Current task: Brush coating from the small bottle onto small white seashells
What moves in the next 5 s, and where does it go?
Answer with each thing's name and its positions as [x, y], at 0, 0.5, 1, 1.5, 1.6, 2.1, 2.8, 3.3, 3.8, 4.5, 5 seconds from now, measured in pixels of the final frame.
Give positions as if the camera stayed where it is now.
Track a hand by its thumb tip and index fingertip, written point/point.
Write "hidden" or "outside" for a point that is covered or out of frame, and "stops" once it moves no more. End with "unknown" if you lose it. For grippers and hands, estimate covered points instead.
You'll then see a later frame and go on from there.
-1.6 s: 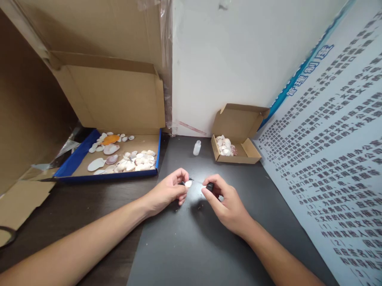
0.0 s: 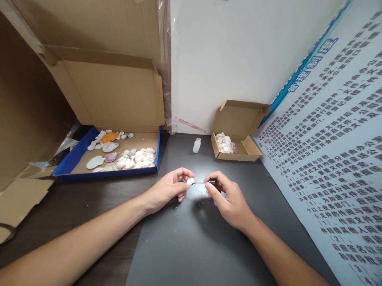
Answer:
left hand: [195, 186]/[193, 178] [195, 186]/[192, 178] [195, 185]/[192, 178] [195, 186]/[192, 178] [194, 186]/[192, 178] [195, 185]/[191, 178] [194, 188]/[193, 181] [196, 186]/[193, 180] [196, 183]/[192, 185] [197, 182]/[192, 187] [197, 182]/[191, 184]

